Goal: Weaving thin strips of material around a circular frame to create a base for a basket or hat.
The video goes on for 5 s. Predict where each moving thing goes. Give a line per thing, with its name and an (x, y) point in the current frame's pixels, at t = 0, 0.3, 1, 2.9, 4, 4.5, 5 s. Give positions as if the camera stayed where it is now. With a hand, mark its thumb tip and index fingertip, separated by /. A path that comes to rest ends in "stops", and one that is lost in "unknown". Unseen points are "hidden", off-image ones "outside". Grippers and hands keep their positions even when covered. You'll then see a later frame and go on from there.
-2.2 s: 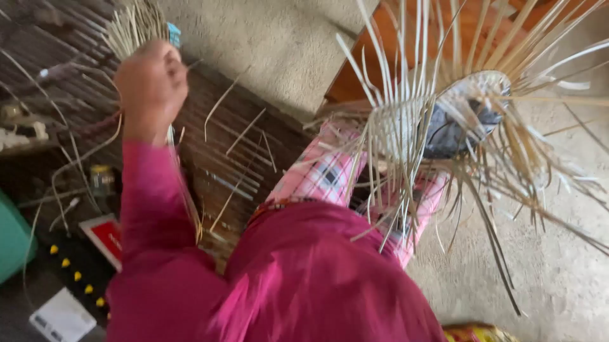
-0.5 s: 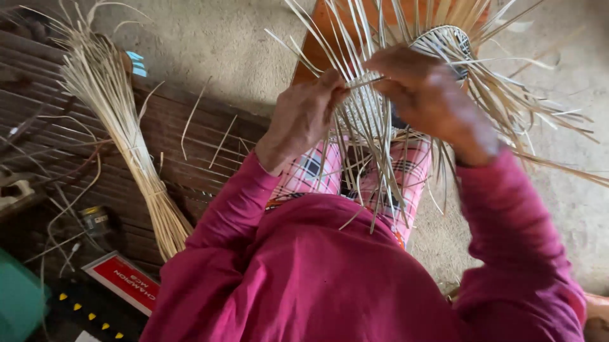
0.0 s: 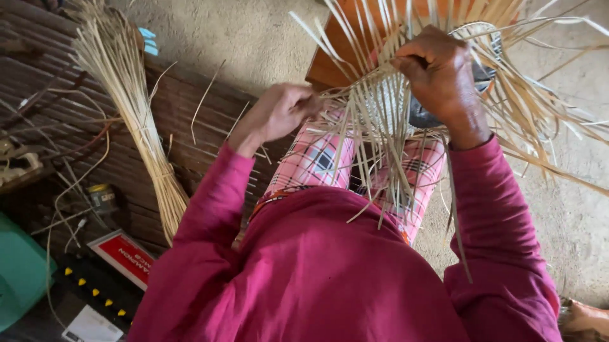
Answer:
partly woven straw basket on round mold: (428, 81) (417, 83) (430, 83) (435, 90) (424, 90) (425, 87) (421, 98)
long thin straw strip: (357, 84) (377, 74) hidden hidden hidden hidden hidden
left hand: (322, 108)/(317, 114) (355, 91)/(342, 96) (350, 95)/(352, 99) (350, 92)/(361, 78) (361, 87)/(361, 89) (363, 81)/(361, 88) (367, 79)/(368, 83)
right hand: (398, 56)/(405, 65) (394, 60)/(402, 66) (404, 60)/(404, 67) (374, 59)/(379, 63) (374, 81)/(375, 82) (377, 79)/(376, 86) (372, 75)/(366, 71)

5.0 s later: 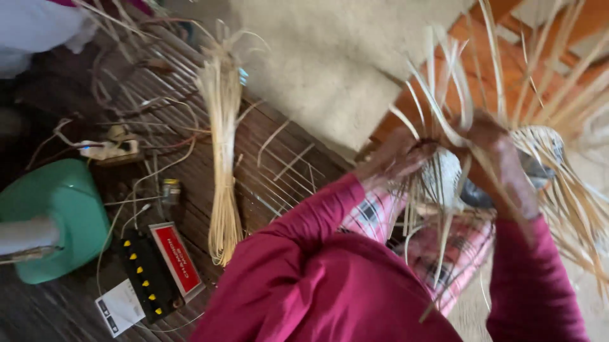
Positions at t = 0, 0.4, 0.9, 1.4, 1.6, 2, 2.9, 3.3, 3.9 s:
partly woven straw basket on round mold: (485, 171) (486, 166) (477, 163) (475, 166) (473, 163) (484, 168) (484, 163) (481, 164) (478, 161)
left hand: (434, 143)/(434, 146) (442, 134)/(454, 125) (443, 136)/(444, 140) (446, 141)/(447, 141) (445, 136)/(448, 139) (450, 139)/(450, 142) (454, 138)/(452, 143) (448, 139)/(447, 139) (452, 136)/(444, 136)
right hand: (444, 142)/(439, 137) (458, 130)/(451, 130) (458, 139)/(457, 135) (457, 131)/(462, 129) (467, 149)/(460, 135) (464, 138)/(465, 125) (464, 145)/(466, 145) (462, 132)/(470, 132) (472, 122)/(473, 122)

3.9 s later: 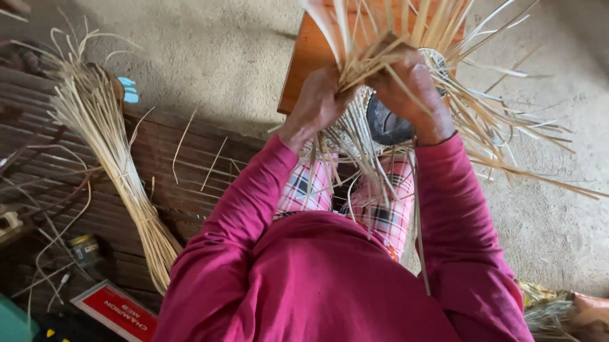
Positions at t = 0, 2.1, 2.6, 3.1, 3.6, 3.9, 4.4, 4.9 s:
partly woven straw basket on round mold: (385, 103) (399, 107) (396, 103) (400, 102) (404, 97) (404, 99) (401, 102) (390, 112)
left hand: (356, 86)/(349, 88) (381, 83)/(376, 83) (374, 78)/(354, 85) (372, 74)/(355, 85) (372, 79)/(359, 96) (377, 78)/(361, 95) (371, 76)/(365, 77) (352, 73)/(331, 72)
right hand: (366, 66)/(367, 66) (408, 91)/(401, 92) (382, 93)/(388, 106) (383, 116)/(380, 121) (425, 208)/(419, 204) (422, 243)/(421, 241) (412, 228)/(406, 229) (395, 114)/(376, 110)

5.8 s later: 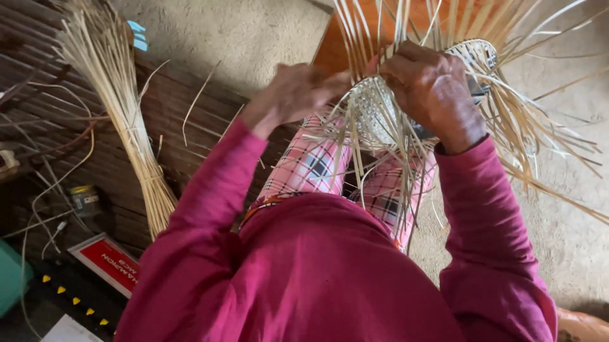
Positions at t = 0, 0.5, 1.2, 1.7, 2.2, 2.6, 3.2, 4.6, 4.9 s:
partly woven straw basket on round mold: (419, 97) (420, 95) (423, 93) (431, 93) (428, 95) (426, 93) (425, 91) (432, 96) (433, 94)
left hand: (342, 87)/(315, 106) (347, 91)/(345, 101) (351, 91)/(350, 95) (355, 95)/(354, 99) (354, 94)/(352, 97) (351, 94)/(347, 100) (355, 93)/(355, 96) (368, 90)/(371, 86) (369, 80)/(362, 91)
right hand: (384, 66)/(387, 73) (383, 69)/(389, 75) (586, 21)/(579, 14) (415, 85)/(434, 89) (418, 91)/(422, 75) (365, 68)/(366, 79) (365, 82)/(365, 86) (377, 64)/(378, 75) (378, 76)/(387, 83)

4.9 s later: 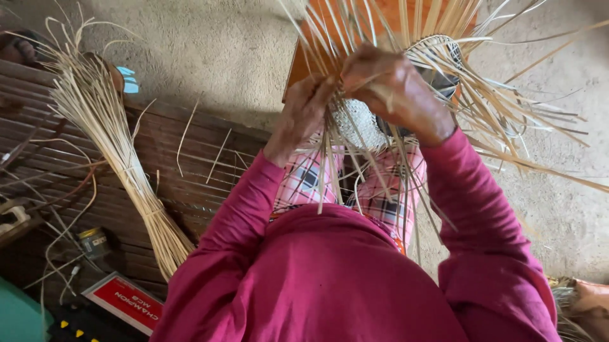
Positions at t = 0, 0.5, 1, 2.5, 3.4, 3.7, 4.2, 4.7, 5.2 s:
left hand: (337, 90)/(333, 101) (341, 86)/(351, 86) (348, 85)/(353, 78) (357, 86)/(361, 72) (362, 81)/(353, 100) (357, 73)/(350, 80) (375, 84)/(351, 95) (371, 74)/(373, 65) (355, 76)/(361, 82)
right hand: (343, 85)/(351, 90) (342, 83)/(348, 78) (347, 78)/(350, 65) (358, 60)/(363, 73) (368, 90)/(375, 106) (382, 110)/(377, 113) (414, 183)/(409, 177) (439, 205)/(437, 194) (406, 206)/(406, 212)

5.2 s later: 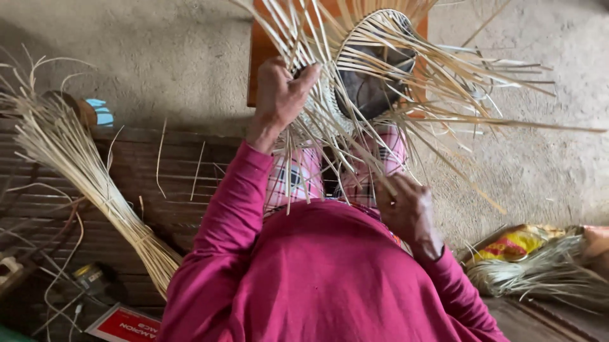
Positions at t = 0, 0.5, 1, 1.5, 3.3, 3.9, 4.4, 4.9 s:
short straw strip: hidden hidden (150, 119) (173, 183) (114, 186) stops
thin straw strip: hidden hidden hidden hidden (285, 104) (269, 129) (256, 158) (304, 142)
left hand: (304, 63)/(311, 68) (298, 63)/(293, 62) (206, 155)/(255, 149) (191, 208)/(203, 220) (285, 122)/(278, 124) (202, 182)/(204, 188) (260, 171)/(267, 177) (258, 197)/(251, 204)
right hand: (380, 181)/(381, 187) (481, 265)/(471, 228) (277, 202)/(268, 200) (393, 146)/(391, 158) (304, 108)/(295, 103) (336, 63)/(341, 70) (267, 159)/(254, 157) (373, 50)/(363, 52)

